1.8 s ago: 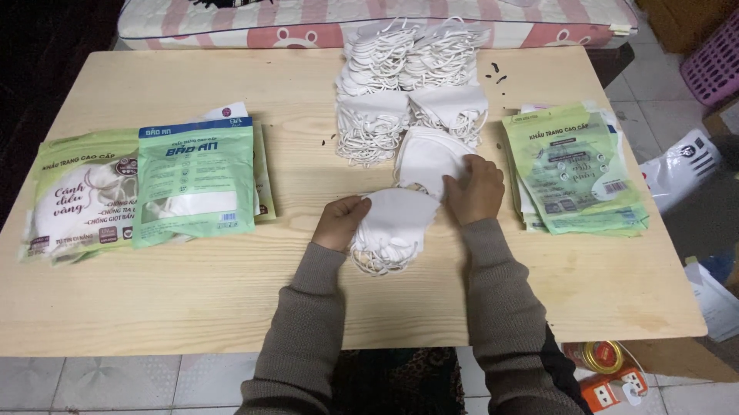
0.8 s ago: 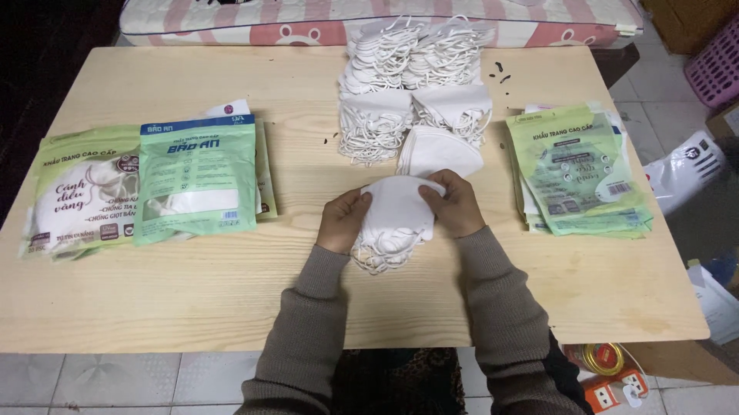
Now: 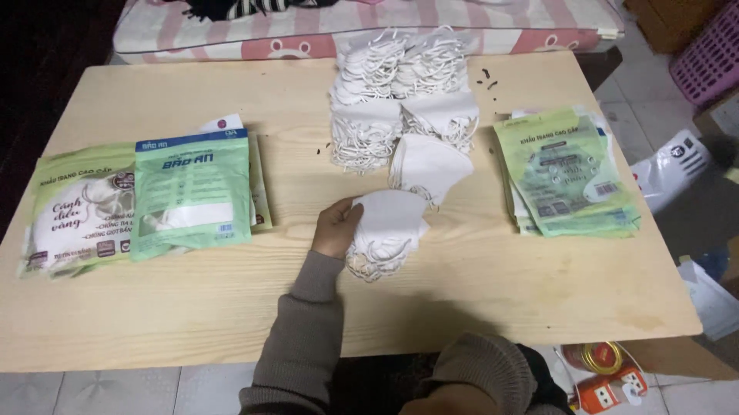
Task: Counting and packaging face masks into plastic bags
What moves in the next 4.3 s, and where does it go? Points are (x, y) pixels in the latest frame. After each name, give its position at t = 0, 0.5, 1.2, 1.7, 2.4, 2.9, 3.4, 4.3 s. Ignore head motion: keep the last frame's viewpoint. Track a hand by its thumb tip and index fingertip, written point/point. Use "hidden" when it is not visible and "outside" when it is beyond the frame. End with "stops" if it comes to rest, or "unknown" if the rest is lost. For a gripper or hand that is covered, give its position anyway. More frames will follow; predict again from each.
white face mask: hidden hidden (429, 168) (443, 166) (392, 211) (385, 211) hidden hidden
left hand: (360, 206)/(365, 196) (356, 204)/(362, 197) (362, 207)/(369, 201) (360, 205)/(368, 200) (351, 202)/(361, 195) (355, 201)/(363, 194) (354, 201)/(362, 196) (367, 212)/(379, 208)
right hand: (435, 270)/(407, 294) (433, 203)/(436, 200) (456, 174)/(468, 158) (483, 162)/(489, 157) (425, 194)/(425, 190) (416, 198)/(415, 194) (422, 196)/(420, 190) (452, 171)/(455, 169)

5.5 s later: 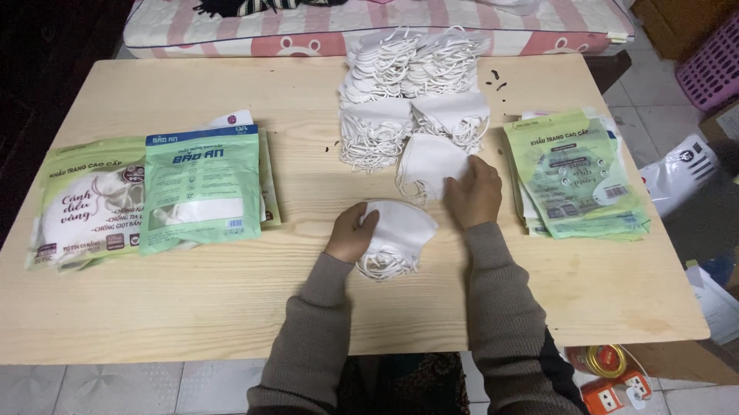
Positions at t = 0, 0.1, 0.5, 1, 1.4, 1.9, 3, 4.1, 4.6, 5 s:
white face mask: (432, 165) (431, 165) (432, 165) (447, 161) (396, 210) (394, 212) hidden hidden hidden hidden
white face mask: hidden hidden hidden hidden hidden hidden (428, 166) (398, 210) (394, 211) (415, 197)
left hand: (376, 214)/(376, 209) (376, 213)/(370, 208) (374, 209)/(372, 205) (361, 200)/(370, 195) (358, 197)/(370, 193) (362, 196)/(372, 189) (366, 205)/(375, 201) (359, 200)/(372, 195) stops
right hand: (450, 180)/(471, 156) (450, 179)/(471, 156) (455, 174)/(468, 161) (489, 162)/(494, 159) (430, 193)/(427, 186) (423, 195)/(422, 189) (452, 176)/(463, 167) (430, 196)/(432, 187) (423, 197)/(426, 191) (443, 186)/(449, 178)

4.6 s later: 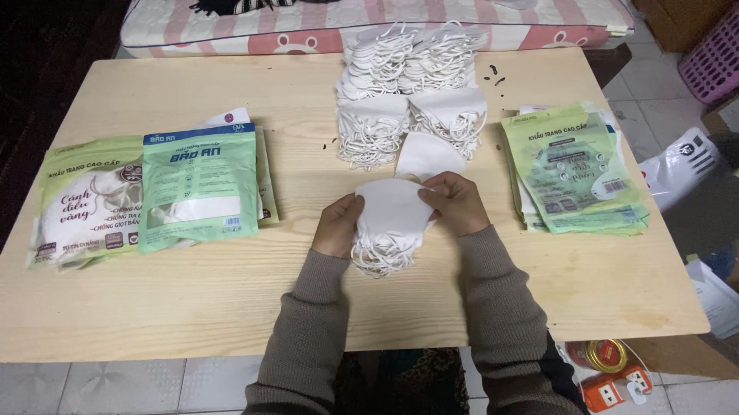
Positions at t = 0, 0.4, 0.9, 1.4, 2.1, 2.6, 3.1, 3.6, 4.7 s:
stack of white face masks: (388, 227) (380, 239) (389, 227) (391, 228) (390, 230) (387, 231) (425, 182) (427, 169) (427, 169)
small stack of white face masks: hidden hidden hidden hidden hidden (328, 182) (359, 198) (379, 217) (379, 223)
white face mask: (393, 209) (414, 194) hidden hidden hidden hidden hidden hidden hidden
white face mask: hidden hidden (429, 156) (424, 161) (395, 211) hidden hidden hidden hidden
left hand: (361, 199)/(371, 192) (361, 199)/(370, 192) (364, 199)/(370, 192) (369, 205)/(365, 182) (362, 196)/(371, 195) (298, 180)/(299, 173) (330, 186)/(332, 176) (360, 195)/(370, 194) (363, 197)/(373, 192)
right hand: (421, 194)/(424, 188) (441, 183)/(448, 175) (430, 182)/(428, 179) (450, 169)/(457, 166) (423, 195)/(425, 190) (389, 222)/(403, 185) (439, 181)/(445, 157) (452, 164)/(452, 156) (392, 199)/(396, 194)

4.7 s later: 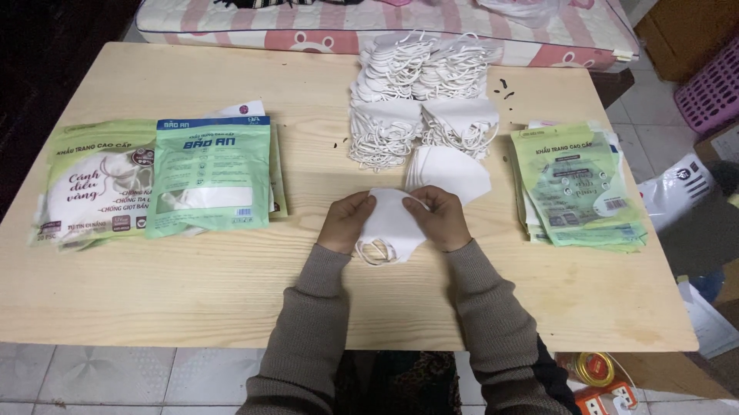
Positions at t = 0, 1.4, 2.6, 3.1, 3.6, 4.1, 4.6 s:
white face mask: hidden hidden (437, 177) (407, 207) (389, 213) hidden hidden
left hand: (375, 197)/(385, 193) (368, 195)/(379, 193) (367, 197)/(375, 192) (364, 196)/(372, 191) (368, 197)/(375, 191) (358, 194)/(367, 190) (367, 198)/(373, 191)
right hand: (402, 201)/(406, 197) (411, 202)/(415, 196) (466, 173)/(467, 169) (434, 187)/(434, 183) (412, 198)/(412, 194) (415, 199)/(416, 195) (451, 178)/(452, 173)

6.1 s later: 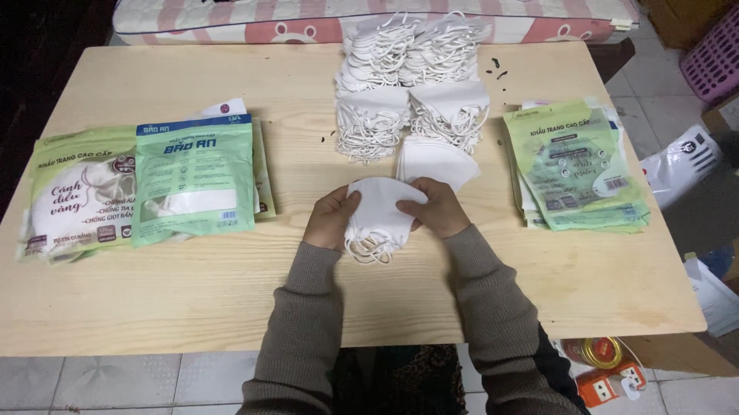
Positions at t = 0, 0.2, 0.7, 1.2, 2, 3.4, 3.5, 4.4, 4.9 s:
white face mask: hidden hidden hidden hidden hidden (444, 161) (439, 163) (387, 199) (413, 182)
right hand: (396, 203)/(402, 194) (401, 191)/(407, 185) (441, 178)/(465, 152) (470, 157)/(479, 154) (415, 179)/(419, 176) (467, 159)/(482, 154) (462, 159)/(475, 155) (399, 189)/(407, 181) (444, 167)/(443, 161)

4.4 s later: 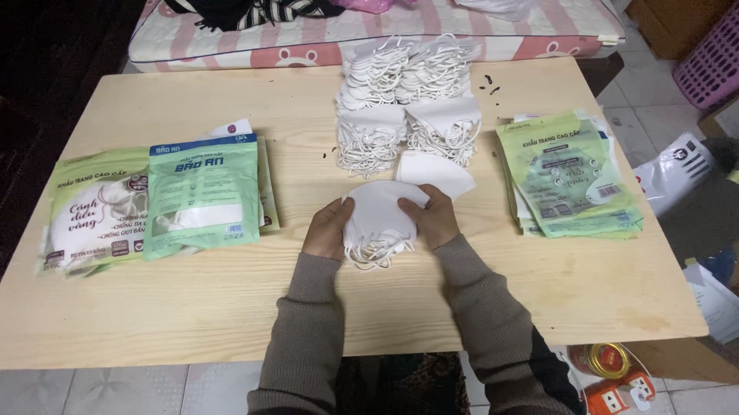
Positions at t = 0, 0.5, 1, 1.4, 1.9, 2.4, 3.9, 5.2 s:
white face mask: (385, 210) (409, 193) (380, 215) hidden hidden hidden hidden hidden
white face mask: hidden hidden hidden hidden (424, 179) (424, 178) (385, 210) hidden
left hand: (353, 200)/(360, 195) (350, 201)/(356, 194) (359, 202)/(362, 197) (362, 207)/(363, 192) (360, 206)/(360, 191) (362, 207)/(364, 193) (354, 197)/(362, 192) (365, 214)/(365, 195)
right hand: (396, 200)/(404, 193) (438, 178)/(437, 172) (401, 199)/(401, 194) (443, 185)/(464, 159) (453, 178)/(456, 173) (439, 190)/(457, 169) (397, 204)/(407, 194) (432, 179)/(443, 170)

